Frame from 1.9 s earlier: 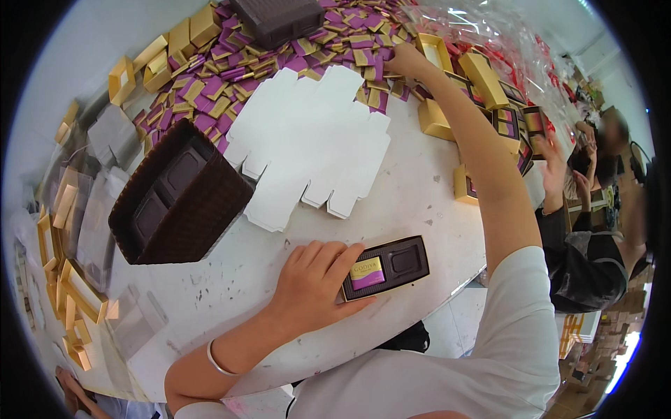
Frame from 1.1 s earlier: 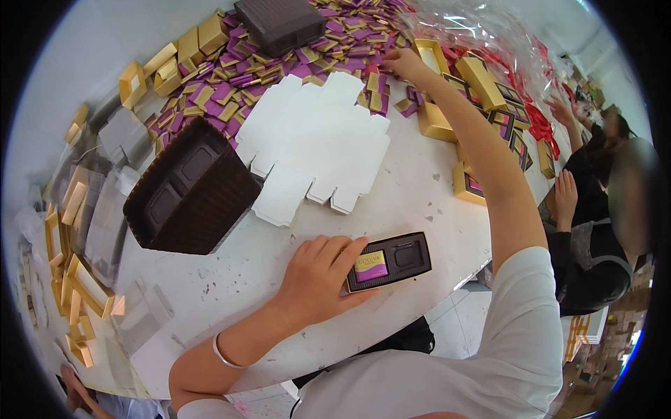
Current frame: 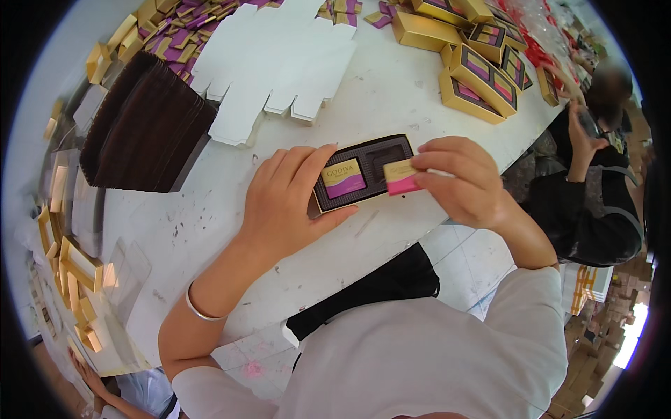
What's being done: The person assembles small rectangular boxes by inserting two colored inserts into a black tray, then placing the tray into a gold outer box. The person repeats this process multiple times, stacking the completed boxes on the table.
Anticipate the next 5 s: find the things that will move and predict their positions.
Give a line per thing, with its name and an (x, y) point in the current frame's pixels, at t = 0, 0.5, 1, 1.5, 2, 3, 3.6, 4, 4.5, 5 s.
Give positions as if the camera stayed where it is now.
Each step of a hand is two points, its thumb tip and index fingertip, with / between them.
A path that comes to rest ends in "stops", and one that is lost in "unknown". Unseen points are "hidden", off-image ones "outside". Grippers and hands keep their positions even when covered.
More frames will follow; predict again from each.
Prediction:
gold box with tray and purple chocolate: (363, 172) (360, 175) (407, 134) (498, 66) stops
pink and gold chocolate: (403, 176) (379, 165) (441, 137) hidden hidden (515, 77) stops
gold box: hidden hidden hidden (80, 260) (80, 260) (328, 208) (349, 198) (330, 221) (317, 215) (327, 205)
dark plastic tray: hidden hidden hidden (49, 206) (65, 194) (385, 210) (369, 187) (352, 216) (334, 211) (329, 200)
left hand: (347, 207)/(332, 150) (346, 209)/(333, 150) (357, 217)/(342, 148) outside (100, 260)/(67, 272) (307, 233)/(304, 160) (315, 228)/(313, 166) (306, 244)/(303, 176) (305, 241)/(297, 177) (306, 227)/(300, 183)
right hand: (424, 184)/(421, 172) (386, 178)/(394, 168) (436, 172)/(447, 136) (481, 78)/(485, 42) (179, 67)/(163, 65) (393, 186)/(360, 157) (402, 205)/(378, 172) (384, 215)/(374, 207) (369, 259)/(344, 210) (356, 263)/(333, 208)

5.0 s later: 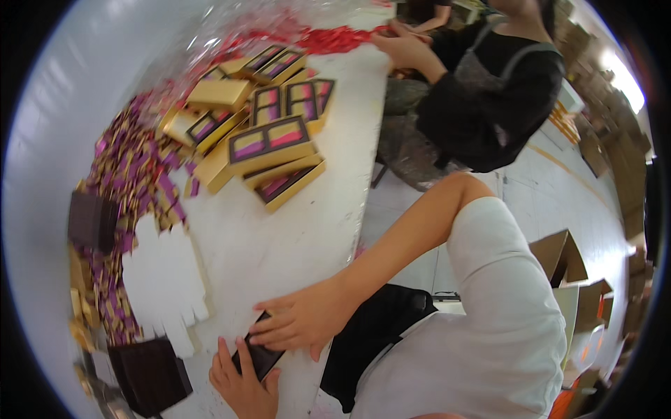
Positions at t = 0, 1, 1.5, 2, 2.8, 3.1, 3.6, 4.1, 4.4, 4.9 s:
gold box: (260, 351) (260, 338) (259, 335) (253, 338) (261, 329) (266, 329) (265, 326) (264, 325) (268, 329) (263, 138)
dark plastic tray: (258, 348) (252, 342) (249, 342) (244, 348) (255, 331) (261, 330) (260, 327) (259, 326) (265, 327) (262, 125)
purple and gold chocolate: hidden hidden (164, 152) (259, 342) (262, 341) (265, 344) (262, 340) (260, 338) (260, 342) (242, 132)
pink and gold chocolate: hidden hidden hidden hidden hidden hidden (183, 253) (260, 310) (271, 313) (281, 120)
left hand: (270, 363)/(241, 346) (286, 359)/(238, 339) (284, 359)/(235, 335) (280, 352)/(231, 335) (284, 358)/(240, 336) (289, 363)/(244, 338) (279, 359)/(236, 338) (277, 357)/(236, 335) (282, 363)/(235, 342) outside
right hand: (317, 362)/(270, 345) (170, 170)/(168, 162) (174, 182)/(170, 176) (283, 350)/(260, 341) (174, 161)/(173, 154) (165, 167)/(170, 159) (182, 246)/(166, 241) (267, 313)/(256, 304) (294, 323)/(266, 307) (289, 133)/(277, 94)

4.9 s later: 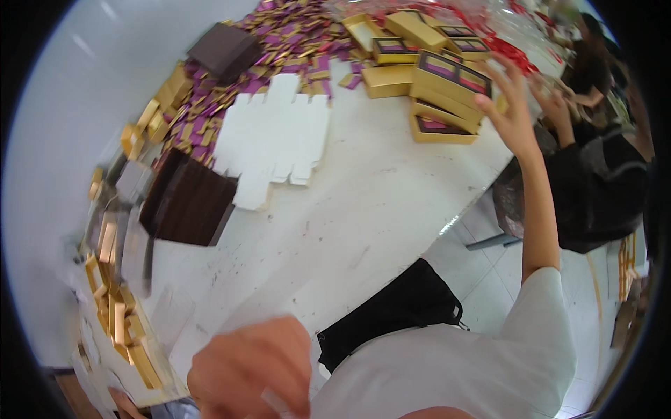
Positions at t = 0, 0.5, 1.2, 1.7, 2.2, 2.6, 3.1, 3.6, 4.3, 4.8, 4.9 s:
gold box: hidden hidden (122, 324) (148, 291) (331, 248) (331, 248) (331, 248) (331, 248) (297, 277) (336, 259) (336, 257)
dark plastic tray: hidden (170, 187) (170, 187) (170, 187) (170, 187) (162, 184) (113, 186) (298, 336) (309, 258) (327, 254) (326, 254)
left hand: outside/(283, 410) (185, 414)/(210, 384) (136, 323)/(119, 321) (155, 319)/(146, 318) (263, 279)/(239, 255) (162, 217)/(153, 213) (129, 225)/(115, 220) (277, 327)/(288, 302) (308, 302)/(273, 252) (314, 282)/(300, 231) (316, 281)/(301, 230)
right hand: (475, 95)/(482, 63) (306, 163)/(289, 143) (315, 164)/(300, 151) (303, 176)/(290, 164) (298, 180)/(288, 167) (295, 182)/(285, 170) (292, 182)/(280, 164) (319, 322)/(307, 326) (337, 266)/(321, 252) (363, 245)/(349, 239) (362, 244)/(349, 238)

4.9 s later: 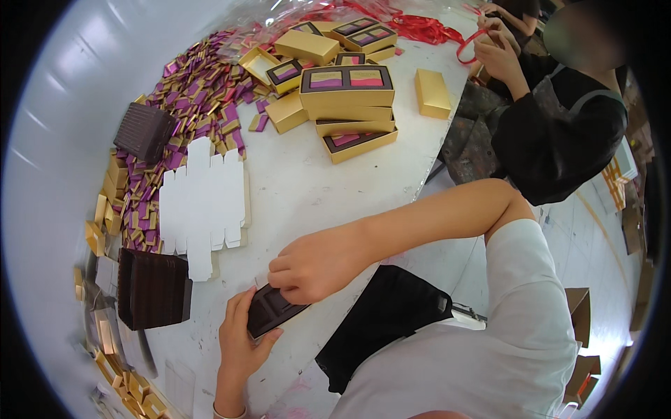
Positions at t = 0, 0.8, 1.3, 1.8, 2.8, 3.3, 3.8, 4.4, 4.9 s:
gold box: (279, 312) (266, 312) (269, 272) (274, 271) (268, 270) (265, 272) (266, 274) (274, 271) (285, 255)
dark plastic tray: (277, 307) (275, 309) (275, 265) (279, 264) (278, 264) (276, 265) (273, 266) (280, 264) (287, 247)
purple and gold chocolate: hidden hidden (253, 128) (229, 144) (276, 277) (275, 278) (270, 278) (274, 279) (271, 260)
pink and gold chocolate: hidden hidden hidden hidden (239, 84) (206, 97) (283, 235) (288, 246) (304, 231)
left hand: (283, 330)/(251, 289) (289, 335)/(264, 286) (300, 298)/(250, 257) (295, 296)/(248, 263) (296, 297)/(254, 261) (295, 298)/(254, 263) (291, 295)/(249, 263) (292, 297)/(252, 263) (289, 307)/(236, 271)
right hand: (309, 286)/(294, 285) (349, 318)/(299, 294) (262, 139)/(245, 128) (246, 161)/(233, 149) (234, 95)/(244, 82) (206, 87)/(210, 91) (295, 241)/(280, 228) (294, 252)/(287, 239) (323, 244)/(303, 221)

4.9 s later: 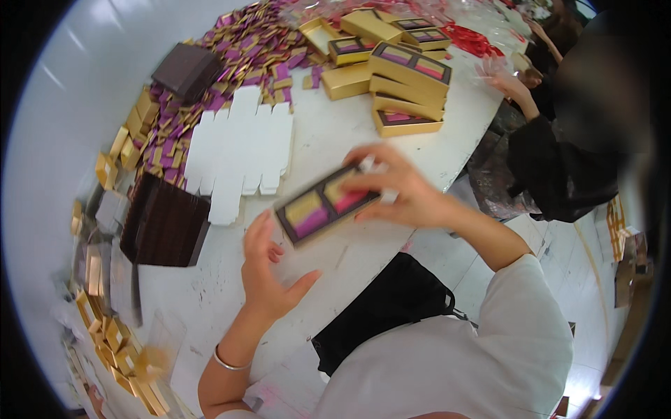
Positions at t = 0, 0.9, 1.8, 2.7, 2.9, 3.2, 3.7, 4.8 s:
gold box: (327, 207) hidden (414, 41) stops
gold box: hidden (160, 379) (284, 270) (315, 238) (316, 242) (318, 242) (317, 242) (310, 233)
dark plastic tray: hidden (140, 222) (120, 194) (310, 234) (324, 226) (317, 238) (317, 240) (310, 230)
left hand: (311, 268)/(267, 219) (140, 363)/(120, 353) (326, 291)/(312, 267) (319, 266)/(283, 207) (317, 266)/(286, 212) (316, 270)/(295, 220) (320, 270)/(300, 221) (321, 263)/(286, 222)
right hand: (361, 208)/(349, 180) (258, 173)/(226, 156) (165, 166)/(163, 156) (307, 207)/(322, 190) (323, 205)/(334, 188) (354, 220)/(324, 201) (374, 277)/(344, 233) (310, 170)/(297, 151)

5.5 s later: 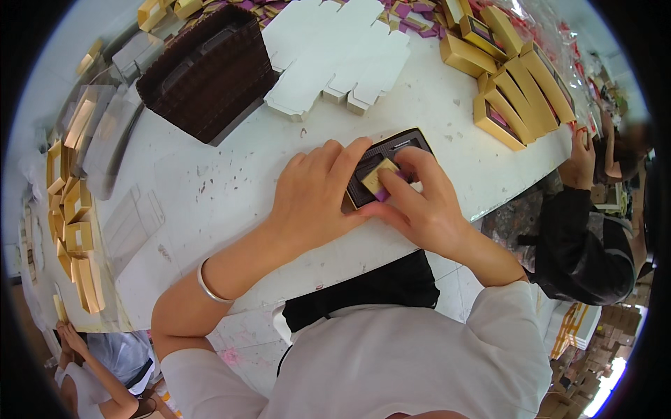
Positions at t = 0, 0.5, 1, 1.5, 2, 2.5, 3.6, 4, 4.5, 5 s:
purple and gold chocolate: (384, 180) (365, 178) (371, 178) (371, 176) (371, 175) (369, 177) hidden hidden hidden hidden
pink and gold chocolate: hidden hidden hidden outside (406, 159) (402, 168) hidden hidden hidden hidden
gold box: hidden hidden hidden hidden hidden hidden (74, 240) (74, 240) (53, 233) (323, 179)
dark plastic tray: hidden hidden hidden hidden hidden hidden (202, 54) (202, 54) (198, 58) outside
left hand: (368, 205)/(371, 141) (373, 205)/(367, 141) (373, 212)/(370, 145) (373, 207)/(370, 143) (376, 205)/(378, 143) (369, 204)/(374, 143) (297, 160)/(294, 142) (89, 233)/(74, 230) (68, 241)/(61, 240) (369, 234)/(358, 199)
right hand: (373, 211)/(384, 180) (375, 179)/(376, 176) (397, 3)/(406, 0) outside/(416, 4) (414, 151)/(408, 145) (403, 211)/(408, 158) (568, 91)/(575, 71) (374, 84)/(346, 42) (234, 47)/(233, 40) outside

